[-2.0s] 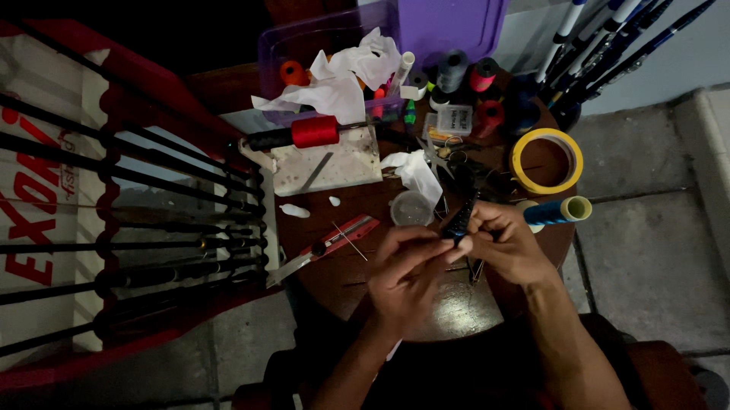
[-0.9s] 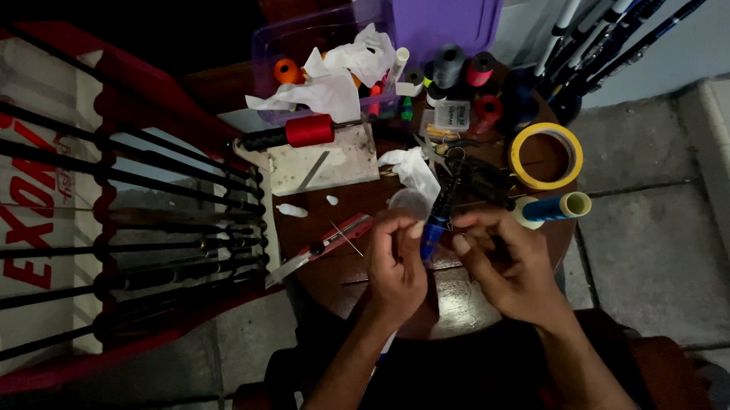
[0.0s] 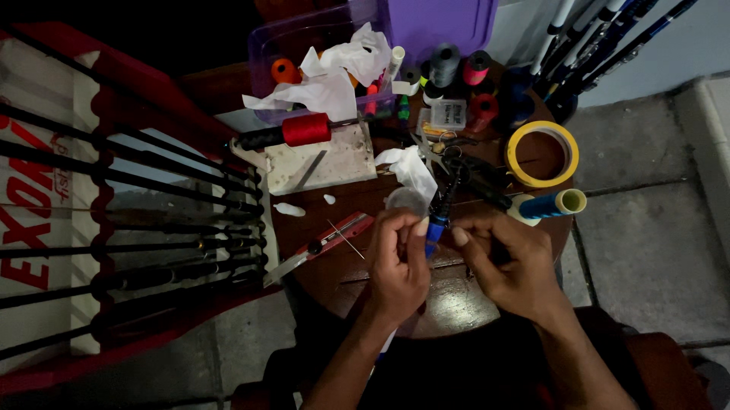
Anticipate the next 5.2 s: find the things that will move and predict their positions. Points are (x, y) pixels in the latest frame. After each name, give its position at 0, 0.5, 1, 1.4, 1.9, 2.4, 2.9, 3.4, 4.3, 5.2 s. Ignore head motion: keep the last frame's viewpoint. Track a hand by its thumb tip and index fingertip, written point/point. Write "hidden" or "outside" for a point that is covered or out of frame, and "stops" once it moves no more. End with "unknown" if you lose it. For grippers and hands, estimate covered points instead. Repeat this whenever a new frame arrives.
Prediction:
blue and white telescopic fishing rod: (419, 276) (422, 275) (421, 275) (423, 277) (421, 277) (419, 275) (406, 270) (404, 272) (408, 277) (403, 279)
left hand: (418, 222)/(422, 222) (427, 222)/(426, 220) (428, 221)/(427, 222) (428, 227)/(429, 223) (415, 224)/(408, 220) (450, 252)/(430, 225) (435, 244)/(420, 214) (421, 243)/(418, 213) (424, 243)/(433, 217) (433, 246)/(436, 221)
right hand: (455, 231)/(452, 223) (453, 242)/(445, 237) (454, 236)/(451, 229) (453, 237)/(445, 229) (455, 230)/(447, 227) (454, 224)/(448, 222) (497, 229)/(497, 232) (493, 225)/(492, 231) (466, 226)/(487, 241) (450, 233)/(495, 256)

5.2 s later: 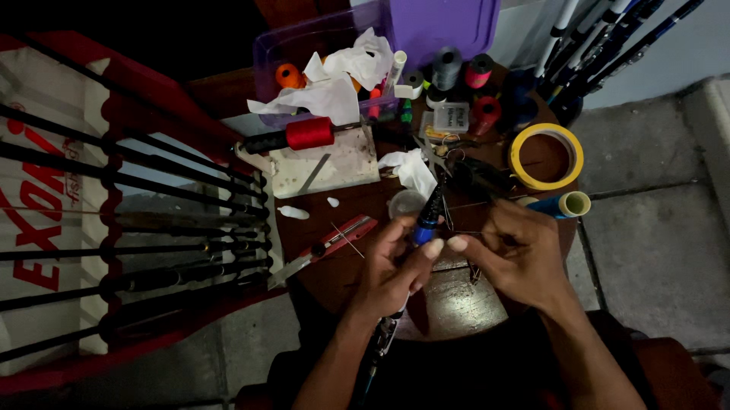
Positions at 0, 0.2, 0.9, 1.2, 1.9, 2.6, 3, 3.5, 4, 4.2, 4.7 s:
blue and white telescopic fishing rod: (405, 280) (408, 280) (416, 279) (418, 280) (402, 280) (405, 278) (407, 278) (410, 278) (410, 278) (412, 277) (419, 276)
left hand: (435, 248)/(438, 223) (436, 249)/(443, 226) (448, 258)/(446, 222) (451, 260)/(431, 229) (432, 248)/(414, 226) (425, 255)/(415, 218) (437, 251)/(419, 217) (438, 243)/(430, 216) (453, 242)/(438, 222) (451, 239)/(437, 218) (444, 245)/(451, 219)
right hand: (452, 234)/(498, 258) (451, 233)/(498, 254) (451, 229)/(499, 250) (450, 228)/(505, 249) (485, 226)/(496, 250) (485, 229)/(497, 256) (485, 227)/(490, 254) (479, 230)/(493, 256) (477, 235)/(491, 260) (478, 229)/(492, 258) (472, 230)/(487, 261)

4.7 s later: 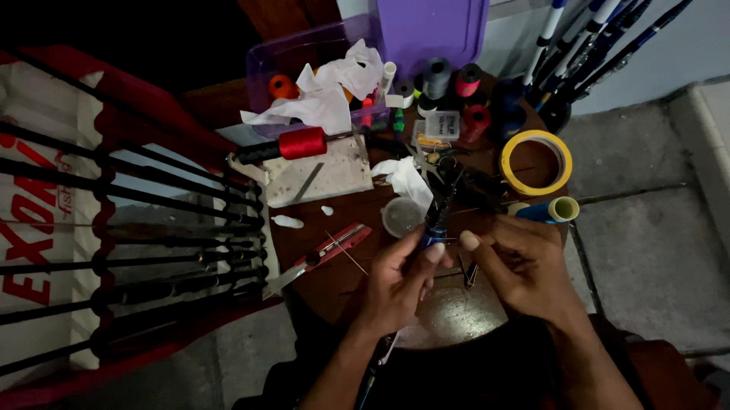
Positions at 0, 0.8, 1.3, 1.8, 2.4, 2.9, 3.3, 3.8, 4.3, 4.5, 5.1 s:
left hand: (435, 252)/(442, 226) (429, 250)/(435, 234) (432, 251)/(439, 239) (440, 252)/(434, 242) (446, 244)/(446, 242) (449, 246)/(442, 233) (447, 242)/(444, 234) (450, 238)/(444, 228) (460, 240)/(444, 224) (454, 236)/(442, 218) (462, 241)/(441, 219)
right hand: (461, 237)/(477, 267) (468, 239)/(485, 267) (466, 238)/(482, 265) (473, 234)/(484, 258) (474, 235)/(477, 252) (485, 231)/(472, 235) (482, 238)/(472, 239) (481, 237)/(474, 238) (479, 238)/(471, 237) stops

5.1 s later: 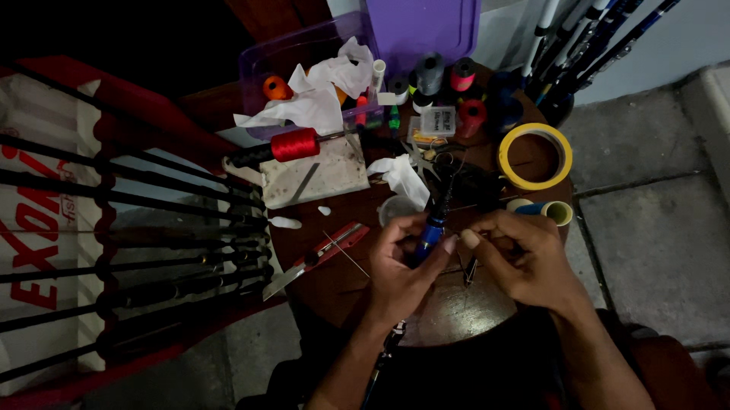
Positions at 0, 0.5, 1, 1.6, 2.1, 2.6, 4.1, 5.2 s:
blue and white telescopic fishing rod: (414, 279) (419, 281) (421, 281) (404, 273) (417, 279) (427, 281) (307, 306) (338, 286)
thin metal needle: (346, 253) (346, 253) (346, 253) (346, 253) (346, 253) (346, 253) (341, 255) (424, 244)
left hand: (455, 240)/(434, 218) (454, 242)/(449, 236) (462, 236)/(463, 247) (432, 227)/(429, 250) (451, 222)/(450, 243) (464, 214)/(460, 241) (299, 245)/(320, 251) (346, 229)/(359, 238)
right hand: (467, 238)/(462, 240) (464, 235)/(460, 240) (467, 235)/(460, 240) (522, 224)/(585, 166) (519, 219)/(576, 159) (575, 158)/(597, 146) (366, 274)/(359, 254) (441, 252)/(451, 257)

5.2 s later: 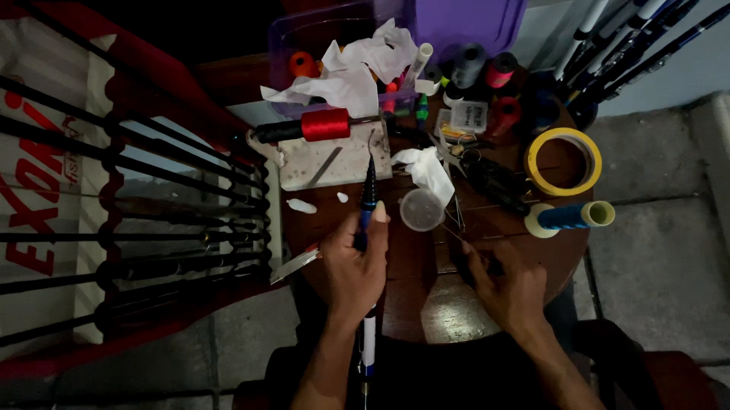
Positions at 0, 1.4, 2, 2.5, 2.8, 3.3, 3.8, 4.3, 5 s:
blue and white telescopic fishing rod: (368, 273) (412, 281) (418, 287) (418, 288) (419, 287) (385, 283) (415, 291) (406, 281) (414, 284)
thin metal needle: (459, 237) (508, 271) (498, 275) (493, 270) (495, 273) (486, 268) (345, 243) stops
metal nail clipper: (489, 268) (489, 268) (489, 268) (489, 268) (489, 268) (489, 268) (489, 268) (489, 268) (497, 294)
left hand: (382, 214)/(392, 225) (439, 233)/(429, 229) (454, 238)/(439, 236) (454, 235)/(436, 235) (453, 233)/(435, 236) (412, 219)/(402, 232) (453, 234)/(446, 247) (444, 228)/(438, 233) (453, 246)/(432, 214)
right hand: (468, 247)/(477, 254) (519, 276)/(530, 276) (505, 275)/(516, 275) (505, 272)/(515, 272) (504, 276)/(516, 276) (506, 278)/(503, 274) (433, 288)/(440, 269) (434, 290)/(440, 257) (500, 294)/(498, 299)

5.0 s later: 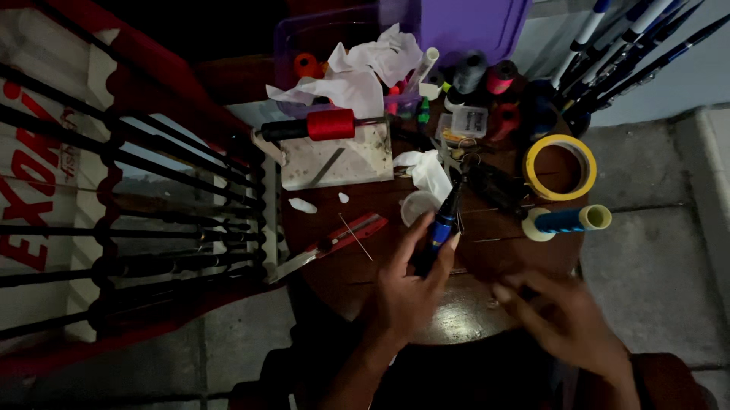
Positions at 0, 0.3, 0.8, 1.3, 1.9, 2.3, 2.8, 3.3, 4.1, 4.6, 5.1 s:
metal nail clipper: (497, 294) (499, 234) (472, 227) (468, 224) (465, 223) (478, 222) (488, 240) (482, 253) (480, 253) (481, 254) (497, 251)
left hand: (457, 245)/(436, 213) (462, 249)/(442, 213) (460, 243)/(443, 212) (457, 236)/(444, 207) (456, 234)/(443, 208) (454, 240)/(432, 199) (466, 249)/(464, 242) (469, 257)/(472, 239) (470, 257)/(467, 245) (472, 260)/(457, 259) (474, 257)/(465, 254)
right hand: (500, 294)/(498, 299) (505, 252)/(529, 199) (497, 248)/(487, 214) (498, 243)/(488, 210) (494, 241)/(477, 214) (506, 250)/(505, 215) (487, 263)/(523, 243) (479, 272)/(505, 253) (476, 271)/(505, 256) (468, 265)/(480, 254) (487, 264)/(518, 248)

